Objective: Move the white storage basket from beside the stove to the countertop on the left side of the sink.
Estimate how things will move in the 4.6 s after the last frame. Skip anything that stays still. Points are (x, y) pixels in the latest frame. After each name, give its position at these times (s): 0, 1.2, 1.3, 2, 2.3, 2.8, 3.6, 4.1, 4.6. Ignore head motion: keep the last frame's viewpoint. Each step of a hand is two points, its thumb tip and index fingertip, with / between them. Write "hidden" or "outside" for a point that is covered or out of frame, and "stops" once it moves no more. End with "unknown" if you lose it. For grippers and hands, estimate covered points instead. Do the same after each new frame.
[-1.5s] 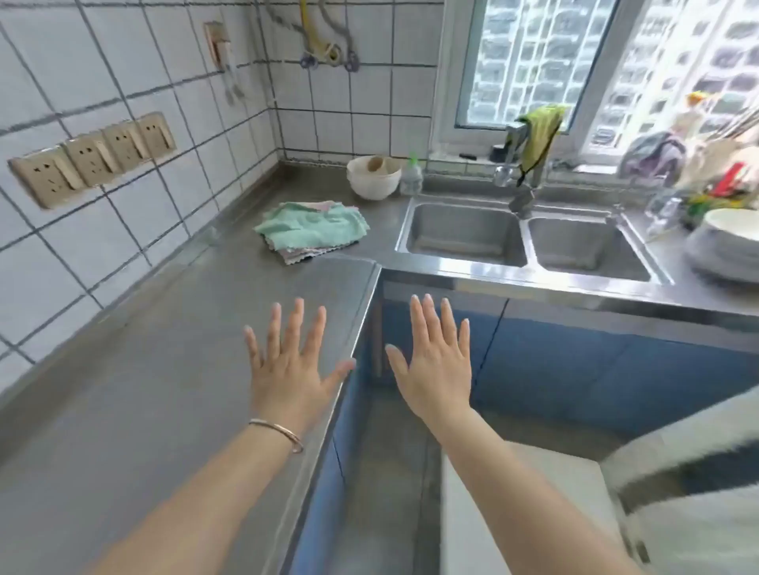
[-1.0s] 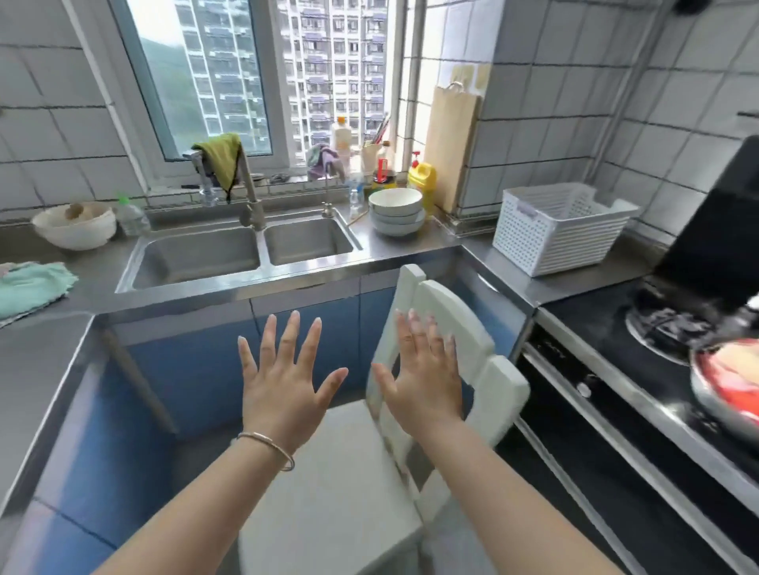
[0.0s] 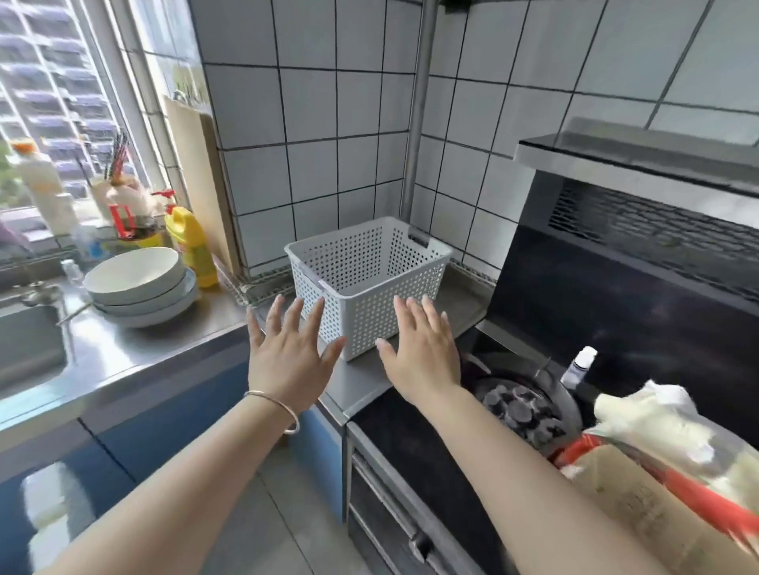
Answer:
white perforated storage basket: (369, 280) (365, 297) (365, 298) (209, 252) outside hidden hidden hidden hidden
left hand: (344, 332)/(320, 289) (306, 269)/(288, 272) (304, 271)/(291, 273) (19, 241)/(41, 240) unknown
right hand: (380, 333)/(402, 286) (413, 235)/(413, 230) (410, 234)/(413, 235) (290, 171)/(300, 183) (49, 200)/(58, 209) unknown

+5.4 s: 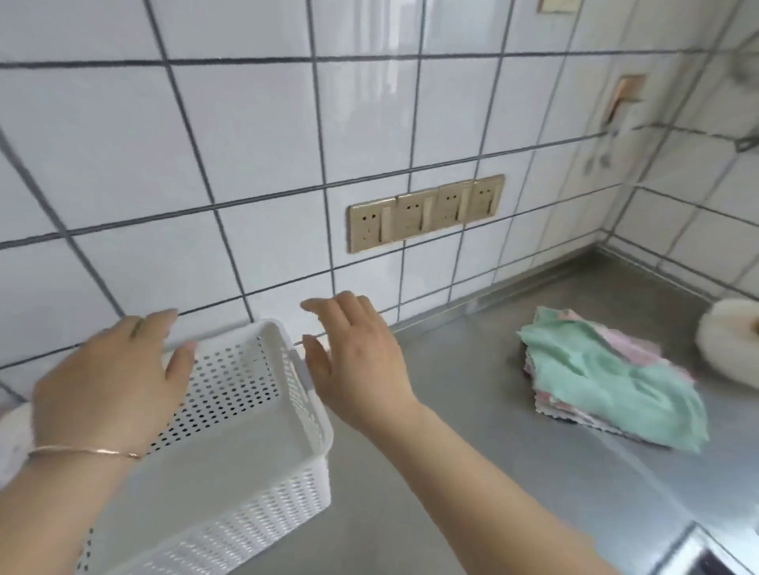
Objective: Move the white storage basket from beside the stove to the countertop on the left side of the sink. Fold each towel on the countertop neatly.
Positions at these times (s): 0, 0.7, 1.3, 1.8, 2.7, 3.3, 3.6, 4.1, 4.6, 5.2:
green and pink towel: (617, 382) (617, 382) (628, 392) (604, 343) (476, 437) (499, 511) (504, 501) (485, 483) (483, 481) (479, 477)
left hand: (184, 339)/(172, 317) (562, 404)/(568, 395) (556, 415)/(569, 394) (578, 330)/(565, 335) (468, 535)/(473, 534) outside (433, 550)/(446, 565) (396, 485)/(403, 495) (390, 485)/(396, 500) (458, 486)/(432, 460)
right hand: (313, 327)/(309, 300) (619, 419)/(603, 409) (583, 435)/(578, 407) (666, 363)/(654, 330) (582, 462)/(572, 457) (604, 528)/(626, 544) (575, 470)/(596, 473) (532, 426)/(539, 437) (525, 419)/(541, 428) (535, 444)/(537, 417)

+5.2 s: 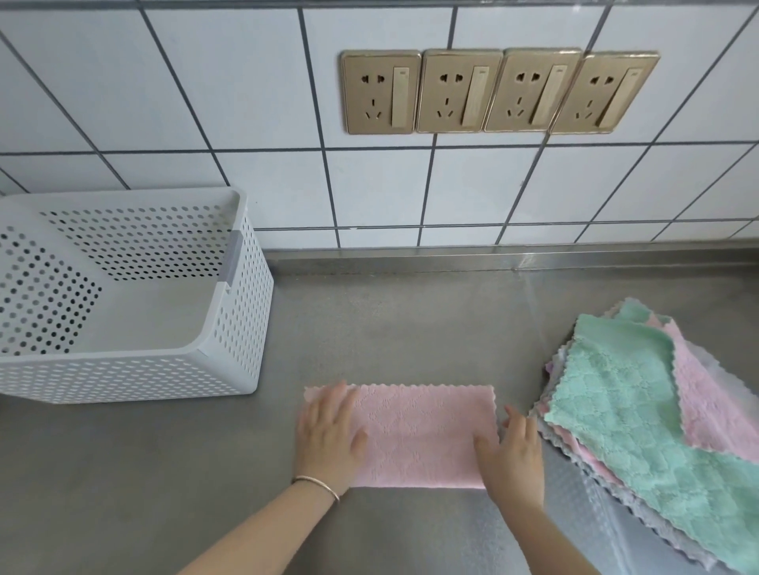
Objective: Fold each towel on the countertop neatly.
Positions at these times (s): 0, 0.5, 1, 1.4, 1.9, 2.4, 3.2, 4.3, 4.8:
green and pink towel: (406, 435) (402, 437) (380, 440) (353, 437) (349, 441) (350, 441) (348, 434) (336, 330) (338, 339)
left hand: (363, 435)/(355, 397) (425, 483)/(416, 419) (421, 409)/(417, 401) (338, 409)/(344, 414) (313, 419)/(309, 415) (310, 409)/(314, 413) (304, 431)/(291, 407) (334, 343)/(324, 315) (492, 401)/(503, 376)
right hand: (478, 438)/(504, 412) (484, 475)/(495, 465) (435, 475)/(439, 463) (368, 494)/(360, 436) (378, 503)/(368, 430) (382, 495)/(376, 431) (362, 490)/(350, 444) (329, 368)/(334, 332) (568, 426)/(574, 406)

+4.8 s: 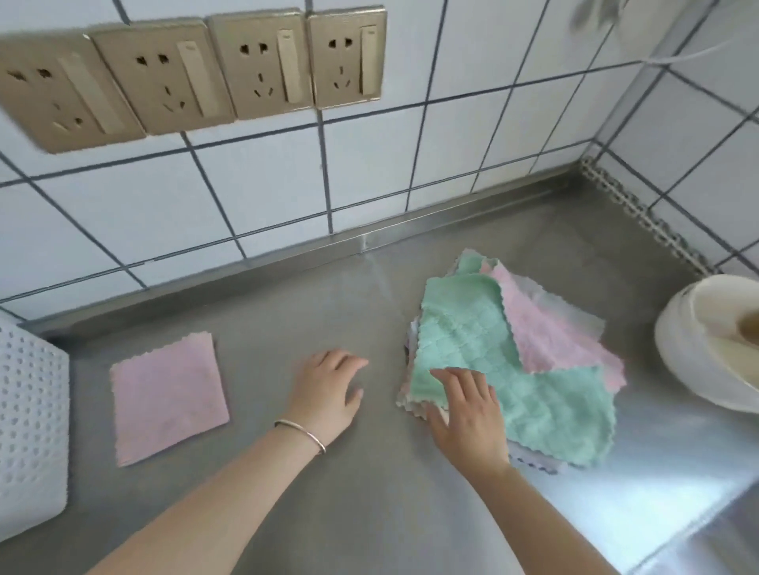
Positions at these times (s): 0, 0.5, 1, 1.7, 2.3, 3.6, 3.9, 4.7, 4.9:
green and pink towel: (510, 362) (515, 364) (495, 336) (260, 325) (306, 494) (315, 503) (313, 502) (311, 508) (294, 517)
left hand: (358, 402)/(363, 372) (423, 403)/(444, 382) (455, 371)/(460, 359) outside/(44, 294) outside (197, 492)/(193, 501) (192, 490)/(188, 490) (341, 552)/(332, 474) (336, 487)/(313, 446)
right hand: (429, 402)/(433, 377) (491, 390)/(483, 394) (491, 366)/(492, 357) (393, 277)/(354, 257) (418, 545)/(380, 543) (391, 440)/(394, 447) (390, 437)/(398, 461) (414, 503)/(417, 496) (393, 517)/(394, 495)

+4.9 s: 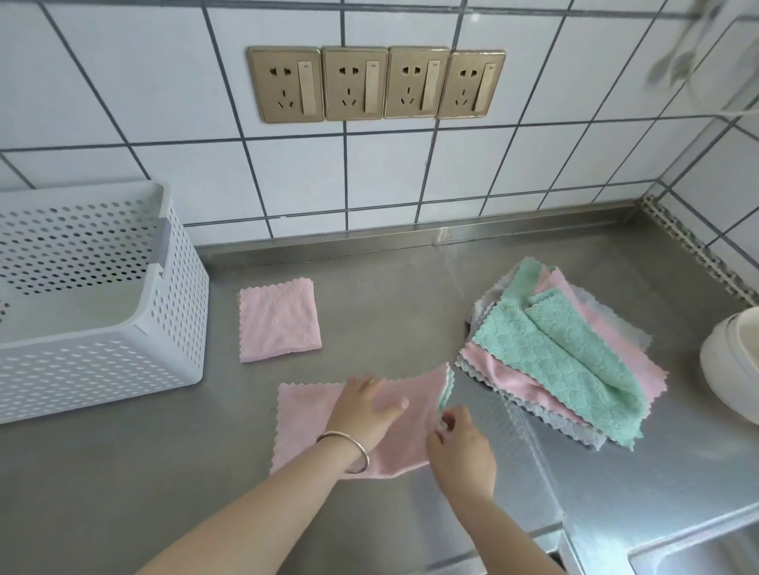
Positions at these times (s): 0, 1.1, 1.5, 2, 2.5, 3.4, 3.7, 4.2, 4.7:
green and pink towel: (362, 424) (320, 430) (321, 432) (320, 433) (343, 394) (359, 305) (365, 302) stops
green and pink towel: (566, 356) (566, 356) (566, 356) (566, 356) (566, 356) (566, 356) (566, 356) (559, 349) (587, 357)
left hand: (404, 398)/(385, 372) (290, 407)/(283, 386) (289, 407)/(275, 397) (270, 425)/(268, 424) (307, 391)/(294, 396) (345, 308)/(342, 285) (446, 314)/(448, 299) (534, 317)/(539, 296) (563, 310)/(560, 305)
right hand: (444, 434)/(446, 420) (346, 509)/(335, 416) (313, 508)/(326, 423) (341, 448)/(352, 424) (381, 388)/(384, 397) (432, 298)/(432, 289) (565, 326)/(565, 313) (568, 339)/(577, 327) (644, 327)/(638, 333)

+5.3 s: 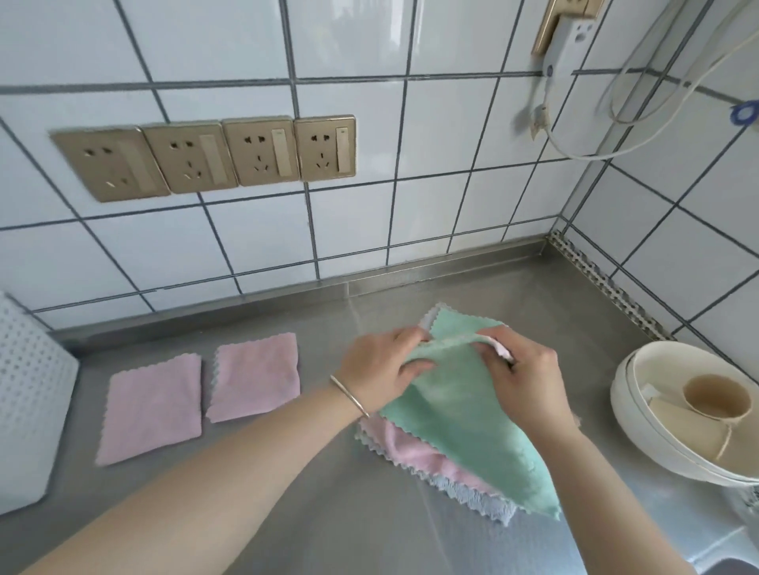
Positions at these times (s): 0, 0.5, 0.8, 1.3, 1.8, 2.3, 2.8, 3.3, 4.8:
green and pink towel: (468, 415) outside outside outside outside outside outside (207, 572) outside
left hand: (437, 363)/(425, 344) (89, 553)/(98, 557) outside (80, 531)/(82, 490) outside outside outside (99, 560)/(92, 559) (178, 542)/outside
right hand: (480, 344)/(471, 345) (344, 467)/(353, 490) (259, 470)/(274, 494) (281, 474)/(297, 441) outside outside (301, 537)/(318, 544) (302, 504)/(312, 512) outside

